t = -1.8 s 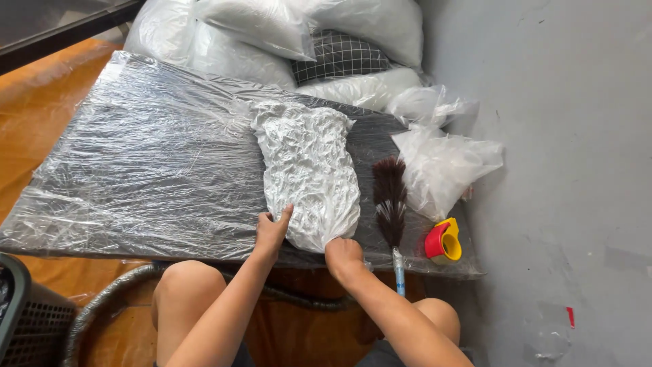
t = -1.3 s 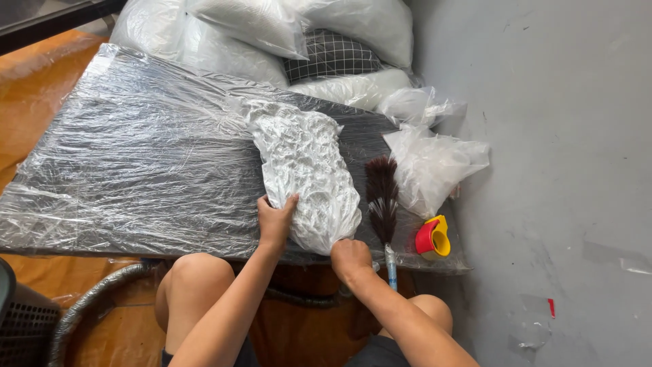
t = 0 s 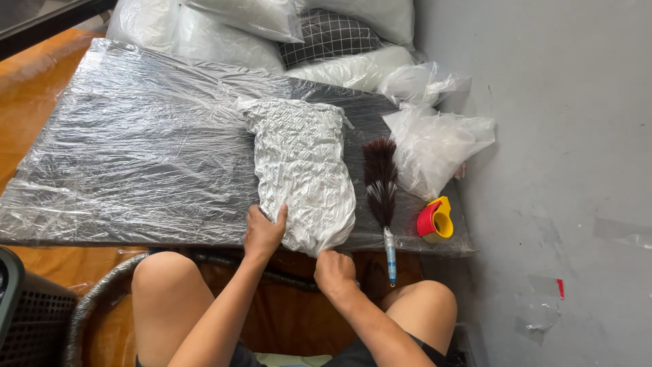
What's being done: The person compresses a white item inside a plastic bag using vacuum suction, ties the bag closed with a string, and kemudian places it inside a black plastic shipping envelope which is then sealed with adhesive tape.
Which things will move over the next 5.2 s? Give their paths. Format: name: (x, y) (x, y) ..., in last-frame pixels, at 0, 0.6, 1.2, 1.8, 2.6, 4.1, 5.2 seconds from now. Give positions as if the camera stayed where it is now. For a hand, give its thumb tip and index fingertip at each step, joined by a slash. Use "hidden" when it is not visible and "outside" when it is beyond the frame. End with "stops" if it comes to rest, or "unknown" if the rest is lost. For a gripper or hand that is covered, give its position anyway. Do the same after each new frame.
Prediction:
white pillow in clear plastic bag: (302, 173) (304, 154) (302, 161) (306, 159) (320, 197) (325, 207) (306, 173)
strip of clear adhesive tape: hidden hidden hidden hidden outside outside (321, 268)
left hand: (287, 207)/(261, 208) (285, 218)/(268, 222) (309, 239)/(302, 243) (318, 254)/(312, 255) (313, 254)/(313, 261) (321, 254)/(320, 263) (306, 271)/(310, 266)
right hand: (325, 265)/(328, 271) (317, 239)/(321, 246) (309, 254)/(312, 251) (317, 255)/(322, 259) (317, 295)/(315, 278) outside (343, 256)/(348, 264)

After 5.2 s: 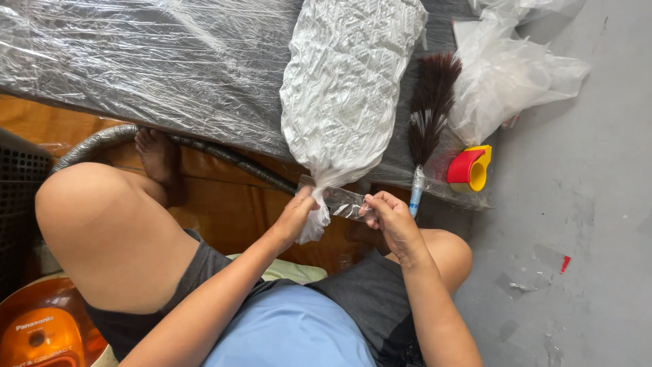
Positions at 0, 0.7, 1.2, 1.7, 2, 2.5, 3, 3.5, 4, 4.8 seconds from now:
white pillow in clear plastic bag: (346, 82) (347, 83) (348, 89) (349, 89) (345, 89) (347, 87) (348, 86) (351, 94) (351, 99) (353, 100)
strip of clear adhesive tape: (338, 201) (344, 205) (316, 201) (291, 198) (293, 190) (279, 187) (271, 212) (346, 212) (360, 217) hidden
left hand: (322, 201)/(324, 193) (313, 182)/(318, 192) (319, 190)/(327, 208) (314, 192)/(328, 207) (317, 190)/(332, 205) (314, 196)/(324, 203) (315, 202)/(324, 200) (334, 213)/(341, 205) (334, 219)/(339, 216) (326, 208)/(325, 219)
right hand: (367, 194)/(370, 205) (372, 204)/(371, 208) (318, 194)/(316, 188) (279, 187)/(262, 180) (282, 175)/(271, 179) (339, 218)/(347, 225) (296, 197)/(297, 198) (364, 212)/(363, 205) (345, 209)/(341, 211) (303, 198)/(286, 203)

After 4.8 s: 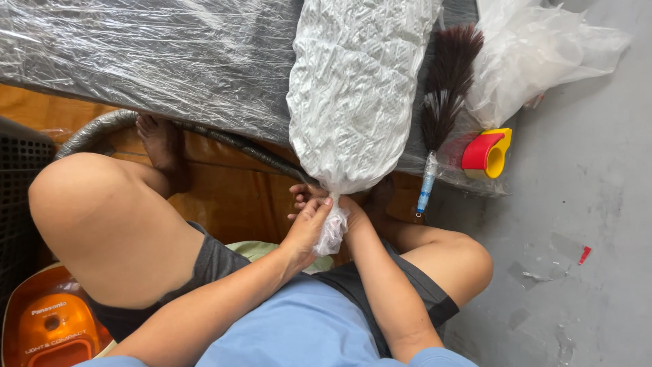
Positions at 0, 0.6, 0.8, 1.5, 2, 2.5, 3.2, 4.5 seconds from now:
white pillow in clear plastic bag: (359, 80) (362, 72) (366, 68) (360, 58) (364, 74) (361, 78) stops
strip of clear adhesive tape: hidden hidden hidden hidden (367, 205) (359, 212) (352, 206) (361, 211)
left hand: (330, 196)/(330, 208) (328, 198)/(333, 201) (329, 197)/(333, 199) (323, 200)/(332, 196) (341, 211)/(348, 214) (352, 210)/(348, 216) (356, 211)/(351, 220) (358, 209)/(355, 216)
right hand: (308, 185)/(290, 189) (305, 212)/(308, 190) (304, 198)/(305, 176) (303, 192)/(305, 193) (374, 219)/(373, 214) (373, 222)/(369, 215) (383, 198)/(358, 201) (374, 214)/(367, 208)

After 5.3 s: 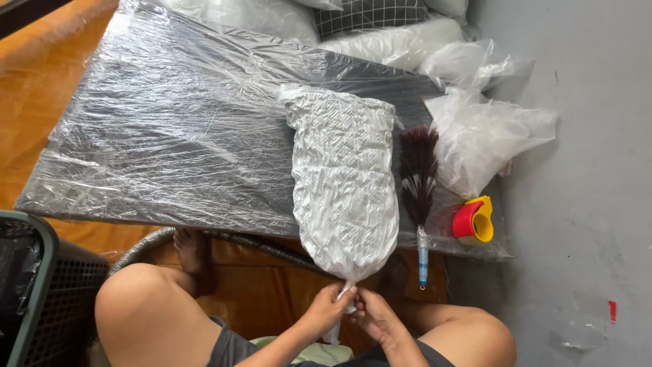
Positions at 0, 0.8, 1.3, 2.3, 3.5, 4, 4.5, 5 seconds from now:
left hand: (355, 289)/(357, 296) (350, 283)/(350, 300) (349, 282)/(346, 299) (359, 301)/(340, 273) (361, 261)/(353, 236) (364, 235)/(345, 212) (358, 214)/(369, 176) (359, 247)/(365, 194)
right hand: (353, 286)/(359, 298) (362, 284)/(360, 283) (351, 291)/(351, 283) (357, 292)/(354, 283) (343, 284)/(362, 253) (334, 256)/(356, 204) (342, 233)/(353, 194) (348, 211)/(352, 202)

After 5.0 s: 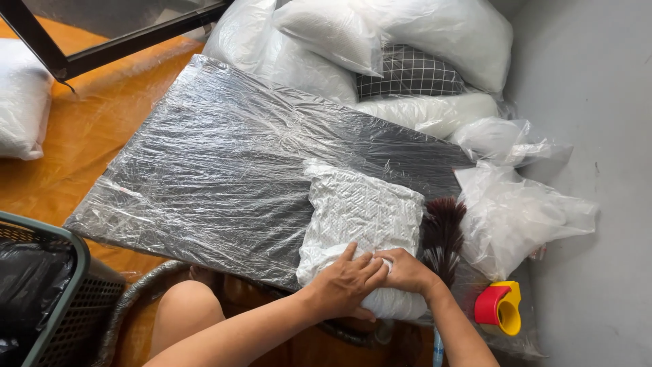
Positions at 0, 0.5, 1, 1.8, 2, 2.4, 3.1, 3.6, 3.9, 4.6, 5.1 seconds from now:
white pillow in clear plastic bag: (363, 240) (364, 239) (361, 232) (370, 217) (371, 214) (372, 221) (354, 259) (357, 249) (357, 248) (360, 230) (362, 227)
left hand: (372, 321)/(385, 266) (375, 321)/(378, 263) (376, 305)/(376, 259) (387, 278)/(382, 215) (387, 257)/(376, 204) (381, 268)/(373, 217) (373, 298)/(360, 252) (387, 260)/(358, 231) (384, 236)/(362, 231) (376, 195)/(360, 200) (379, 186)/(360, 197)
right hand: (365, 281)/(371, 271) (369, 274)/(370, 267) (362, 315)/(387, 250) (380, 258)/(377, 218) (382, 242)/(382, 212) (378, 253)/(384, 220) (362, 314)/(382, 247) (365, 288)/(377, 231) (368, 280)/(379, 228) (385, 197)/(375, 205) (377, 184)/(375, 192)

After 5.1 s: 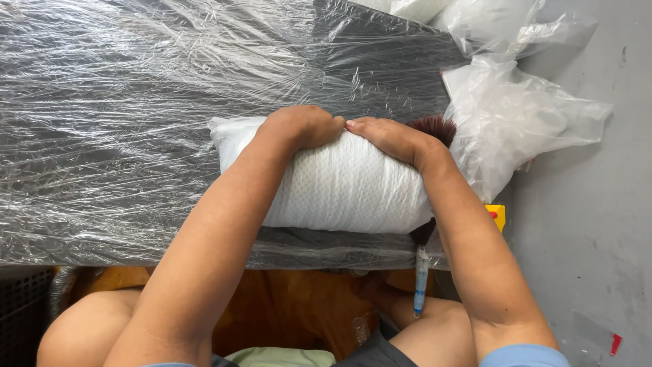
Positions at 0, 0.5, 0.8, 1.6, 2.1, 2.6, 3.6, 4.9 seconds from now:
white pillow in clear plastic bag: (326, 175) (324, 176) (324, 176) (325, 182) (320, 188) (321, 189) (322, 172) (323, 250)
left hand: (343, 116)/(320, 130) (340, 119)/(325, 127) (338, 119)/(319, 128) (343, 129)/(325, 135) (332, 150)/(332, 147) (345, 147)/(335, 148) (345, 113)/(326, 124) (327, 329)/(331, 231)
right hand: (341, 121)/(339, 125) (345, 121)/(339, 134) (347, 127)/(349, 144) (347, 138)/(340, 144) (345, 152)/(338, 150) (348, 156)/(338, 154) (333, 117)/(347, 128) (343, 268)/(351, 236)

